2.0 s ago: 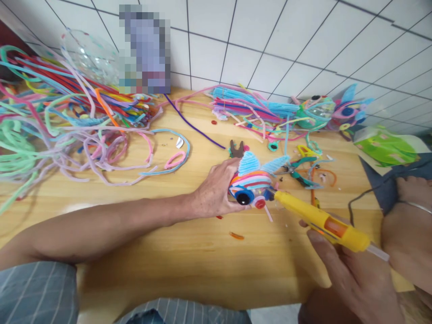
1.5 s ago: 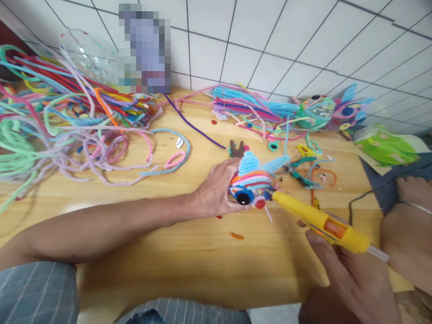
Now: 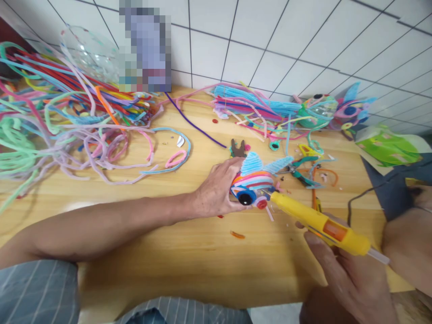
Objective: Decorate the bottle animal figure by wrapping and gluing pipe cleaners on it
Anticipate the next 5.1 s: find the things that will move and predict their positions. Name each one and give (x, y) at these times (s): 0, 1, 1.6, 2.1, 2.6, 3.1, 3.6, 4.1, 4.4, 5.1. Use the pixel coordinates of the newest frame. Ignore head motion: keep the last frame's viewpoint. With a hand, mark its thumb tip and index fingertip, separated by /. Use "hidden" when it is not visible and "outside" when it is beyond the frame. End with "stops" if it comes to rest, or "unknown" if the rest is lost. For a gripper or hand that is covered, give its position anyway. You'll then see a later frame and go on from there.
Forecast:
right hand: (309, 235)/(304, 224) (306, 235)/(300, 225) (305, 233)/(300, 224) (312, 231)/(304, 225) (314, 231)/(307, 222) (306, 231)/(300, 225) (314, 229)/(307, 222) (309, 231)/(303, 225) (303, 232)/(295, 224) (313, 229)/(306, 222)

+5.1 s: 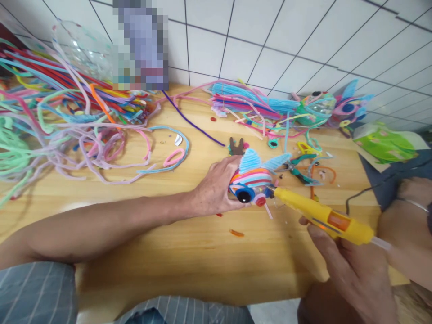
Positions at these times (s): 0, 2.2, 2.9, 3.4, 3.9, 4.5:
yellow hot glue gun: (326, 217) (363, 212) stops
short orange pipe cleaner piece: (237, 233) (237, 233) (277, 223) (277, 192) (258, 185) (255, 186)
right hand: (311, 226)/(304, 219) (320, 237)/(318, 230) (274, 226)/(274, 220) (278, 197)/(279, 190) (266, 188)/(260, 189) (265, 189)/(258, 189)

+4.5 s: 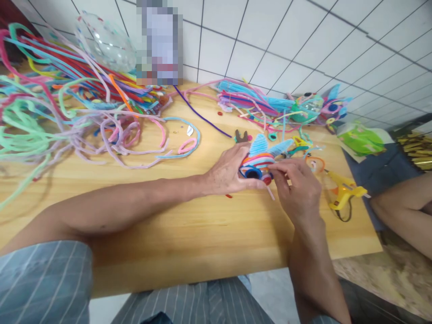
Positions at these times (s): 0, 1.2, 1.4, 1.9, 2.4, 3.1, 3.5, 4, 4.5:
left hand: (266, 190)/(258, 155) (258, 169)/(254, 152) (260, 170)/(255, 151) (261, 170)/(254, 152) (265, 171)/(256, 151) stops
right hand: (272, 168)/(266, 169) (277, 176)/(270, 171) (275, 177)/(269, 171) stops

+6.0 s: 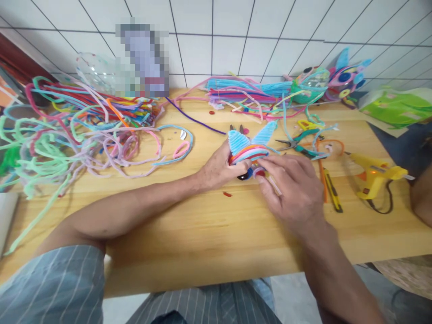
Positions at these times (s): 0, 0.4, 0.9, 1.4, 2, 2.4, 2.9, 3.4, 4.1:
left hand: (254, 163)/(248, 150) (254, 162)/(249, 149) (255, 163)/(250, 148) (255, 162)/(251, 145) (255, 157)/(252, 144) (252, 152)/(251, 149) (255, 158)/(249, 146) (253, 181)/(244, 134) (254, 175)/(240, 135)
right hand: (260, 176)/(253, 162) (258, 176)/(252, 163) (259, 177)/(251, 163) (260, 176)/(251, 162) (258, 176)/(252, 161) (254, 174)/(253, 162) (261, 173)/(265, 147) (266, 170)/(272, 143) (251, 166)/(260, 143)

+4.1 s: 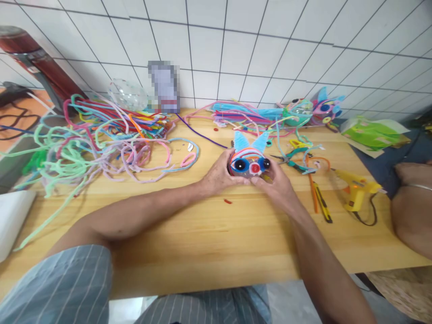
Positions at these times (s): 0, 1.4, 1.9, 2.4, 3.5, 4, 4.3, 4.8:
left hand: (252, 184)/(240, 149) (222, 147)/(226, 146) unknown
right hand: (249, 176)/(257, 157) (280, 160)/(286, 146) (277, 159)/(282, 147) (285, 159)/(286, 149) (307, 163)/(320, 185) (294, 162)/(295, 170) (284, 171)/(281, 171) (282, 169)/(280, 169)

